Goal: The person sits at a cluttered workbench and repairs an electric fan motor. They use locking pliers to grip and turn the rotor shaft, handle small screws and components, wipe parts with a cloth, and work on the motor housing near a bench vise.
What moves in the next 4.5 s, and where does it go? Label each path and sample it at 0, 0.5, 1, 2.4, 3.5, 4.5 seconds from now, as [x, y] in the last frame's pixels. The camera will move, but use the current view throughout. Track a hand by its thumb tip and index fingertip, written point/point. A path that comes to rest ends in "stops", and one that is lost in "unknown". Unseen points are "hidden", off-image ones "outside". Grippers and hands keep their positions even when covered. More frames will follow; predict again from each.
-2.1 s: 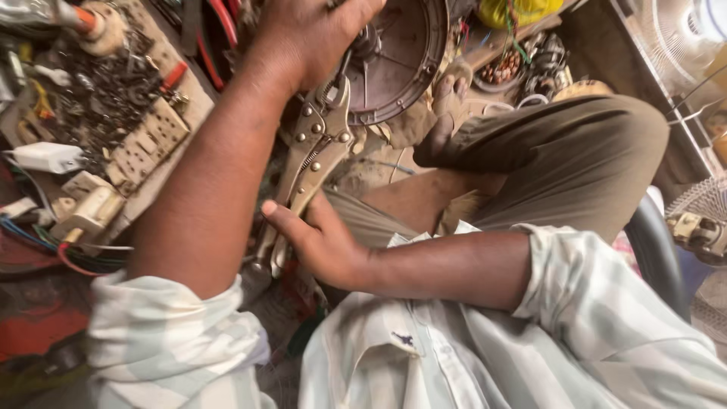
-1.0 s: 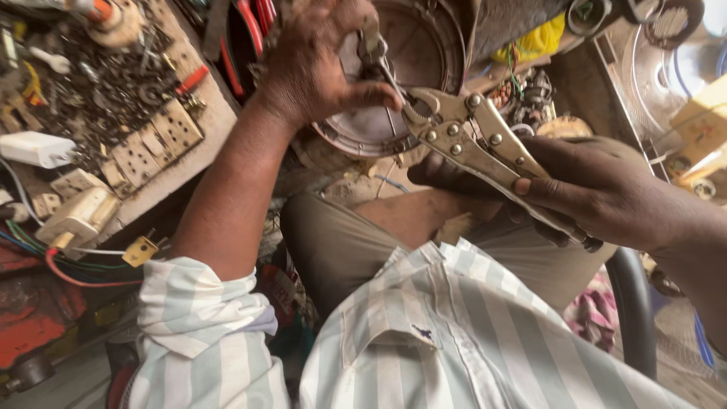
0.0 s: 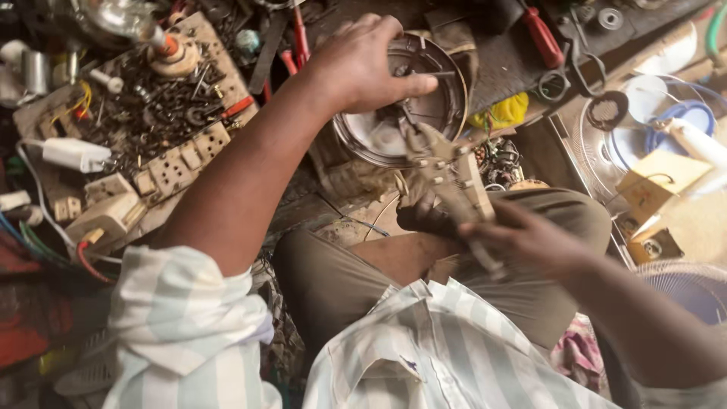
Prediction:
metal locking pliers: [452, 187] [479, 180] [351, 214] [384, 224] [453, 180] [449, 179]
T-handled threaded bearing puller: [407, 91] [405, 99] hidden [370, 97] [379, 95] [391, 70]
left hand: [427, 90]/[389, 26] [421, 97]/[391, 44] [415, 86]/[399, 70] [389, 141]/[362, 70] [409, 94]/[384, 34] [409, 107]/[389, 23]
right hand: [470, 229]/[469, 223] [511, 213]/[504, 213] [316, 249]/[319, 262] [364, 273]/[353, 266] [482, 216]/[462, 192] [470, 212]/[468, 223]

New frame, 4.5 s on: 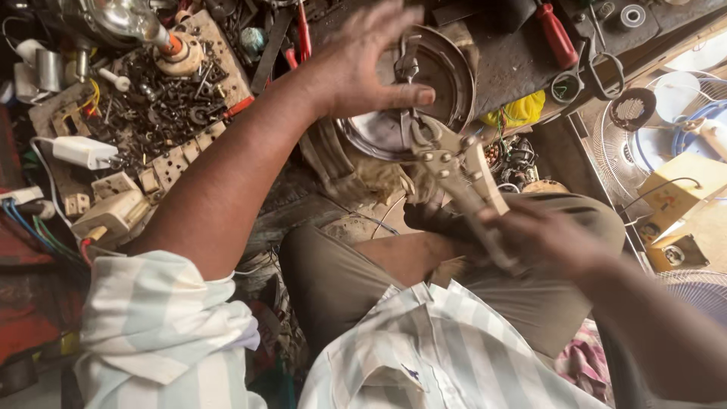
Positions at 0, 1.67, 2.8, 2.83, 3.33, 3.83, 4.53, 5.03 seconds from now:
metal locking pliers: [466, 182] [420, 190] [326, 183] [333, 185] [476, 159] [406, 206] [435, 167] [482, 157]
T-handled threaded bearing puller: [407, 66] hidden [390, 84] [392, 84] [395, 61] [386, 71] [385, 63] [403, 63]
right hand: [485, 217]/[484, 229] [426, 233]/[419, 241] [275, 218]/[268, 218] [291, 223]/[285, 224] [528, 177]/[509, 201] [418, 256]/[407, 258] [474, 197]/[463, 197] [528, 167]/[516, 192]

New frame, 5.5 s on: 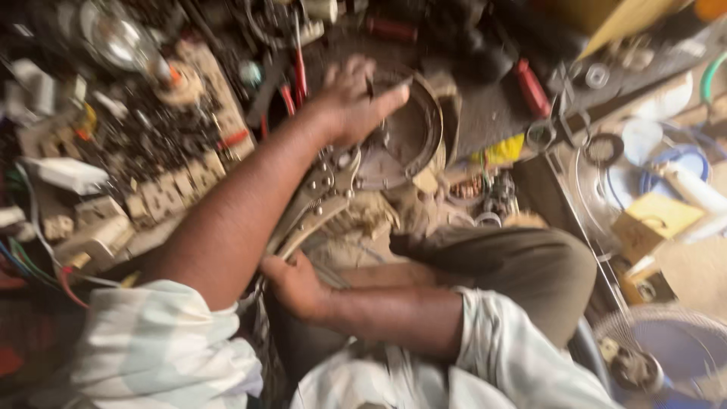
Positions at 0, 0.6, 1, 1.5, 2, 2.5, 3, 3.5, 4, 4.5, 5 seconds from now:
metal locking pliers: [316, 204] [466, 185] [469, 191] [300, 212] [427, 206] [456, 217] [333, 220] [372, 226] [417, 233] [425, 217] [455, 196]
T-handled threaded bearing puller: [375, 97] [385, 102] [379, 105] [364, 94] [382, 96] [391, 84] [380, 75] [366, 86] [359, 69] [371, 87] [351, 57]
small round metal bearing sleeve: hidden hidden hidden hidden hidden hidden hidden hidden [390, 57] [407, 78] [380, 36]
left hand: [406, 93]/[367, 58] [395, 135]/[381, 79] [398, 139]/[364, 91] [388, 136]/[360, 69] [409, 114]/[374, 46] [405, 91]/[370, 61] [392, 81]/[366, 64] [383, 60]/[372, 80] [296, 23]/[339, 47] [315, 58]/[343, 89] [289, 25]/[319, 56]
right hand: [260, 257]/[250, 255] [516, 197]/[499, 212] [522, 215]/[504, 197] [245, 265]/[233, 259] [459, 260]/[466, 251] [495, 298]/[478, 288] [304, 307]/[287, 291] [354, 292]/[347, 281] [425, 288]/[401, 277] [416, 273]/[398, 274] [452, 235]/[433, 227]

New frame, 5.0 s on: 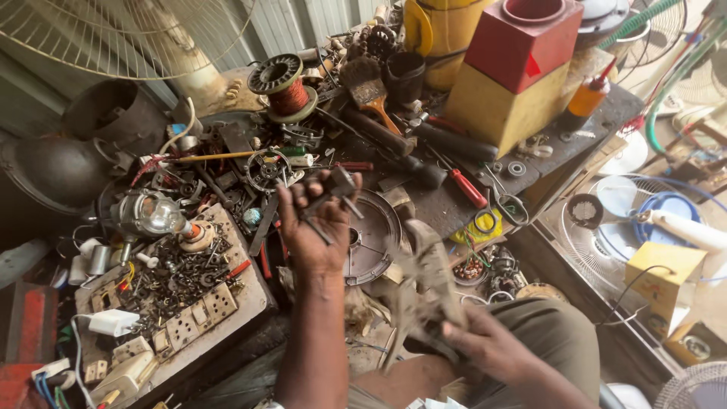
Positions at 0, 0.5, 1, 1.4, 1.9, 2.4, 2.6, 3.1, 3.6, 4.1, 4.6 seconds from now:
metal locking pliers: [426, 290] [453, 116] [453, 132] stops
T-handled threaded bearing puller: [324, 199] [317, 248] [326, 249] [350, 234] [362, 218] [344, 248] [312, 243] [303, 257] [322, 236] [328, 237] [332, 247]
small round metal bearing sleeve: [342, 182] [333, 235] [340, 237] [366, 229] [348, 245] [331, 260] [324, 266] [322, 276] [344, 250] [348, 248] [353, 257]
flat metal file: hidden hidden hidden hidden hidden [405, 161] [436, 182] [397, 194] stops
left hand: [277, 187]/[300, 204] [268, 237]/[290, 251] [284, 235]/[304, 254] [330, 234]/[339, 216] [358, 234]/[358, 217] [352, 248]/[350, 237] [320, 249]/[322, 239] [308, 255]/[316, 248] [323, 239]/[327, 228] [325, 240]/[331, 228] [322, 234]/[323, 231]
right hand: [441, 325]/[427, 319] [488, 134]/[490, 117] [398, 223]/[380, 181] [379, 246]/[374, 209] [389, 222]/[385, 195] [460, 138]/[462, 142] [469, 172]/[472, 174] [432, 215]/[426, 200] [346, 268]/[353, 231] [348, 268]/[361, 237] [354, 266]/[359, 247]

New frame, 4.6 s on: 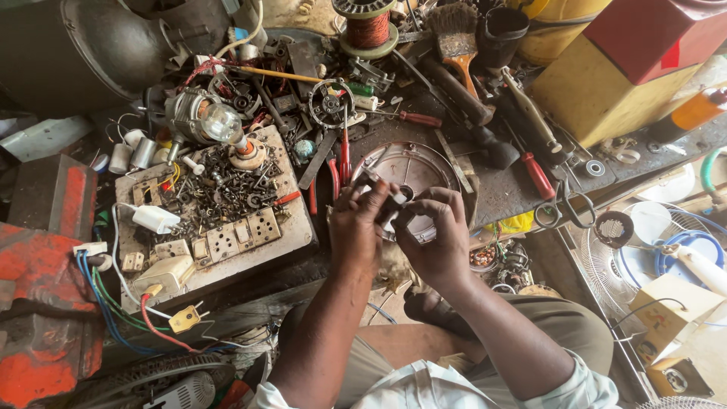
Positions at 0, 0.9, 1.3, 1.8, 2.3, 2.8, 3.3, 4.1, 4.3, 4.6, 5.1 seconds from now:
T-handled threaded bearing puller: [384, 199] [352, 196] [405, 276] [403, 336] [409, 369] [425, 369] [428, 370] [423, 351] [428, 353] [422, 357] [431, 351]
small round metal bearing sleeve: [411, 214] [488, 184] stops
left hand: [378, 183]/[376, 181] [347, 181]/[350, 180] [411, 286]/[403, 271] [386, 336]/[396, 329] [399, 364]/[407, 360] [407, 358]/[411, 357] [413, 360]/[413, 354] [397, 354]/[402, 351] [405, 359]/[409, 354] [403, 353]/[404, 345] [407, 351]/[409, 346]
right hand: [400, 224]/[416, 205] [494, 203]/[502, 178] [422, 320]/[435, 283] [427, 351]/[425, 329] [435, 390]/[434, 369] [456, 384]/[465, 347] [447, 396]/[444, 360] [485, 325]/[434, 349] [504, 317]/[448, 334] [502, 357]/[450, 353] [514, 325]/[453, 323]

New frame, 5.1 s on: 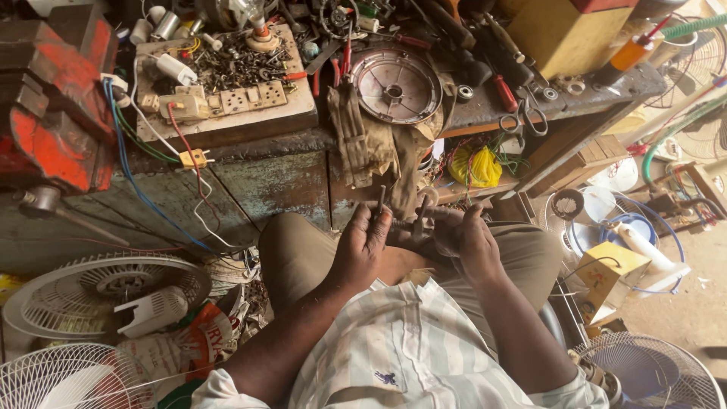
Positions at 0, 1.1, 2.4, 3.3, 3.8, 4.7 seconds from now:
T-handled threaded bearing puller: [406, 227] [399, 232] [409, 205] stops
left hand: [386, 216]/[388, 218] [385, 215]/[389, 217] [397, 194]/[399, 200] stops
right hand: [477, 207]/[426, 214] [417, 243]/[418, 228] [427, 220]/[435, 201] [423, 216]/[426, 196] [426, 211]/[427, 194] [422, 210]/[428, 193]

